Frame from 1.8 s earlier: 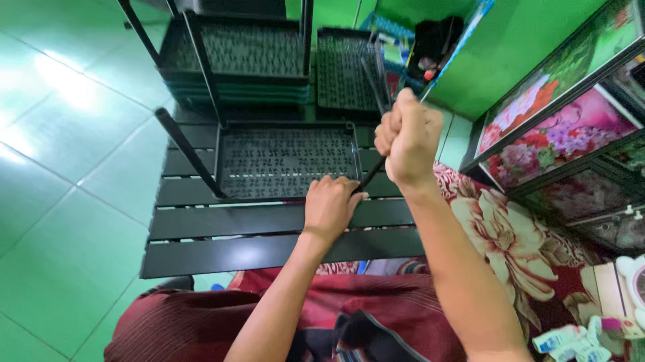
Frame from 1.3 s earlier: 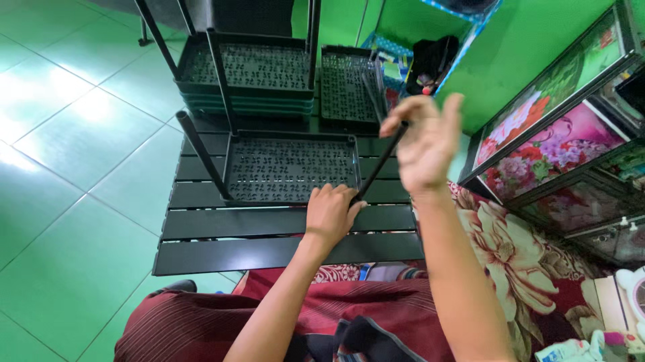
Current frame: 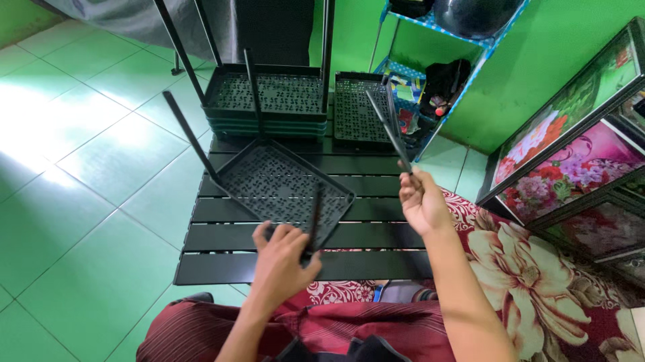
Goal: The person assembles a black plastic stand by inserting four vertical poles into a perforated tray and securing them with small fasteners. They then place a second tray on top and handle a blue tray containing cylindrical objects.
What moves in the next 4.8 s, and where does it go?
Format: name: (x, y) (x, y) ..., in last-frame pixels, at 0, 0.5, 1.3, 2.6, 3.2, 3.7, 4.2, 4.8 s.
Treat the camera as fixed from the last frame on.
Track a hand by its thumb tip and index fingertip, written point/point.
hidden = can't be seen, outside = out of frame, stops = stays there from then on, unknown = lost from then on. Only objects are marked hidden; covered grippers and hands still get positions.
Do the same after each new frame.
black perforated tray: (284, 189) (270, 198) (269, 200) (268, 196) (267, 197) (268, 198) (268, 196) (267, 192)
black plastic pole: (315, 216) (262, 231) stops
black plastic pole: (389, 133) (424, 184) (350, 177) (342, 184) (355, 181) (342, 184) (343, 185) (355, 177)
left hand: (318, 257)/(308, 248) (270, 260)/(239, 254) (331, 222)/(331, 216) stops
right hand: (417, 171)/(405, 166) (368, 212)/(372, 203) (335, 219)/(334, 212) (334, 167)/(344, 182) (340, 175)/(339, 200) (328, 155)/(347, 178) (331, 152)/(340, 179) (338, 171)/(339, 196)

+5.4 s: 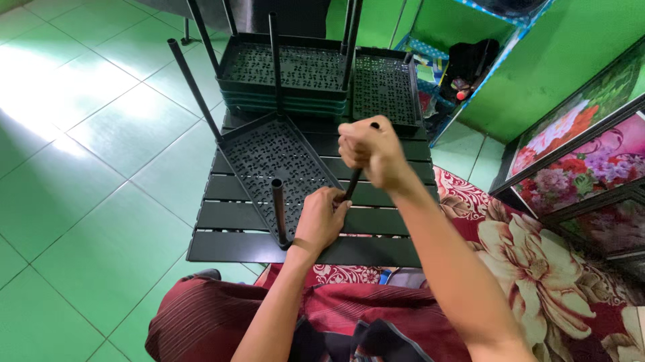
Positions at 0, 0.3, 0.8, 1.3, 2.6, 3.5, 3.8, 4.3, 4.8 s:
black perforated tray: (279, 173) (277, 168) (278, 171) (277, 176) (311, 173) (365, 192) (366, 195) (404, 208) (445, 119)
black plastic pole: (279, 212) (279, 212) (279, 212) (279, 212) (365, 200) (470, 219) (470, 219) (497, 251) (506, 125)
black plastic pole: (361, 163) (364, 159) (361, 161) (362, 162) (405, 140) (471, 143) (471, 143) (524, 193) (573, 141)
left hand: (349, 202)/(345, 196) (349, 203)/(346, 196) (347, 205)/(343, 202) (346, 203)/(342, 196) (259, 190)/(236, 163) (226, 86)/(207, 85) (256, 138)/(249, 135) (311, 218)/(304, 209) (346, 215)/(338, 203)
right hand: (354, 123)/(376, 148) (359, 115)/(355, 148) (337, 161)/(353, 183) (341, 157)/(346, 174) (342, 243)/(363, 210) (471, 209)/(467, 207) (429, 201)/(439, 204) (474, 230)/(475, 217) (485, 175)/(504, 167)

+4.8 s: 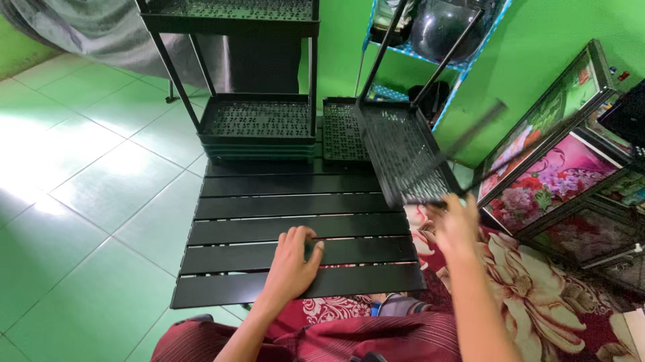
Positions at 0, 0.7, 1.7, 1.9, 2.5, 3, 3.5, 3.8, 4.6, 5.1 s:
black perforated tray: (405, 151) (358, 127) (364, 133) (364, 133) (364, 133) (364, 133) (364, 133) (364, 133) (373, 140) (374, 118)
black plastic pole: (450, 153) (341, 102) (318, 104) (318, 104) (318, 104) (318, 104) (318, 104) (318, 104) (341, 71) (371, 49)
black plastic pole: (509, 161) (413, 107) (402, 105) (402, 105) (402, 105) (402, 105) (402, 105) (402, 105) (404, 110) (442, 32)
black two-tier plastic rack: (247, 68) (247, 68) (247, 68) (247, 68) (242, 69) (252, 110) (279, 147) (283, 156) (281, 154) (258, 151)
left hand: (320, 246)/(312, 236) (317, 250)/(310, 239) (208, 129)/(182, 122) (210, 128)/(198, 123) (200, 135)/(192, 129) (205, 191)/(192, 182) (233, 223)/(219, 216) (240, 224)/(216, 211) (240, 226)/(212, 211) (223, 249)/(196, 227)
right hand: (445, 197)/(462, 188) (378, 152)/(393, 147) (299, 151)/(321, 133) (294, 148)/(317, 130) (298, 141)/(313, 133) (318, 196)/(334, 186) (338, 224)/(353, 213) (339, 223)/(354, 214) (371, 154)/(365, 157) (387, 134)/(385, 144)

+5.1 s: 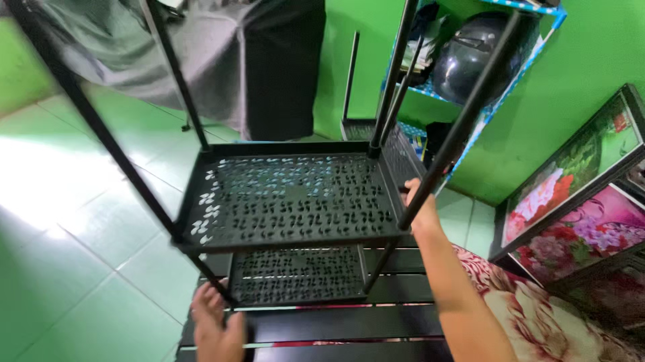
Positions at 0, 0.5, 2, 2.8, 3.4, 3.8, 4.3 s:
black perforated tray: (395, 156) (414, 68) (256, 57) (253, 49) (258, 44) (258, 46) (249, 34)
black plastic pole: (399, 96) (455, 13) outside outside (504, 22) (501, 46) (494, 64)
black plastic pole: (479, 89) outside outside outside outside outside outside
left hand: (234, 308)/(208, 281) outside outside/(6, 33) (27, 78)/(26, 46) (69, 122)/(50, 73) (84, 130)/(65, 91) (73, 147)/(63, 97)
right hand: (410, 178)/(408, 189) (478, 83)/(462, 101) (404, 35)/(409, 78) (409, 33)/(385, 69) (411, 35)/(382, 67) (411, 43)/(386, 72) (410, 46)/(387, 75)

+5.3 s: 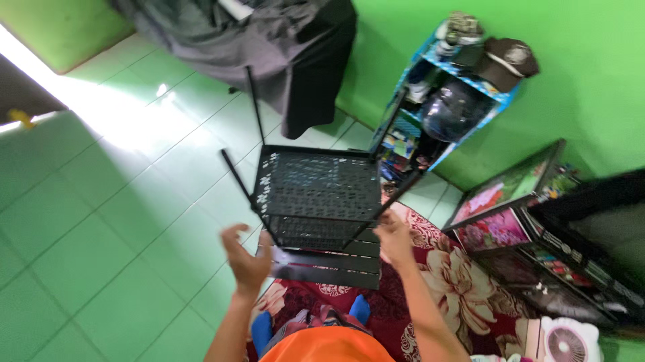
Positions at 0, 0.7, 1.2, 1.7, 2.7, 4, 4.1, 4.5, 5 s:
black perforated tray: (319, 185) (330, 181) (326, 184) (322, 184) (312, 185) (313, 186) (313, 184) (333, 185) (317, 185)
black plastic pole: (397, 194) (381, 192) (385, 196) (405, 186) (402, 190) (398, 190) (402, 191) (380, 202) (355, 214)
black plastic pole: (389, 122) (380, 120) (384, 124) (387, 121) (388, 118) (388, 121) (390, 122) (390, 122) (370, 136)
left hand: (265, 228)/(245, 220) (376, 220)/(377, 210) (374, 224)/(376, 214) (275, 231)/(263, 230) (253, 216)/(251, 207) (254, 218)/(246, 207) (264, 224)/(256, 229) (352, 183)/(351, 179) (391, 167)/(377, 158)
right hand: (374, 228)/(374, 215) (371, 227)/(369, 218) (368, 226)/(367, 217) (323, 246)/(330, 249) (273, 217)/(271, 212) (273, 217)/(271, 207) (284, 221)/(284, 209) (418, 201)/(418, 196) (366, 183)/(362, 177)

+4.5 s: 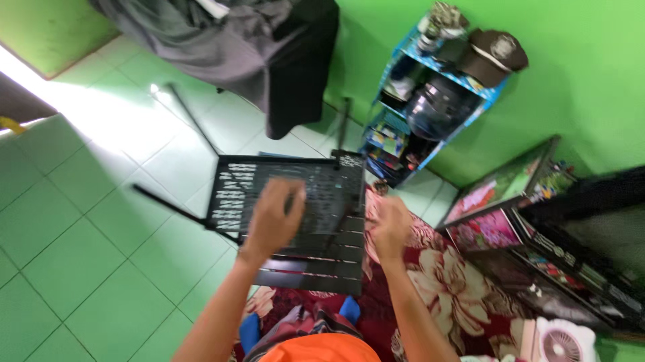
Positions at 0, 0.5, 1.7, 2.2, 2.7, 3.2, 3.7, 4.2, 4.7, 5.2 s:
black perforated tray: (277, 198) (274, 194) (268, 199) (268, 199) (276, 192) (279, 191) (274, 192) (271, 193) (264, 197) (264, 197)
black plastic pole: (327, 215) (304, 228) (335, 207) (335, 207) (360, 209) (358, 207) (349, 211) (342, 209) (334, 210) (334, 210)
black plastic pole: (343, 129) (327, 141) (334, 136) (334, 136) (354, 126) (353, 124) (347, 126) (339, 126) (331, 126) (331, 126)
left hand: (299, 195)/(298, 190) (351, 175)/(337, 165) (299, 192)/(295, 183) (102, 199)/(120, 208) (209, 175)/(208, 156) (207, 168)/(211, 157) (204, 170)/(209, 158) (202, 171)/(207, 158) (211, 177)/(209, 162) (238, 271)/(233, 275)
right hand: (380, 210)/(380, 205) (332, 189)/(329, 183) (357, 182)/(355, 178) (258, 211)/(259, 205) (203, 152)/(203, 139) (208, 153)/(208, 151) (206, 154)/(206, 152) (210, 158)/(207, 155) (218, 171)/(215, 161) (342, 260)/(339, 261)

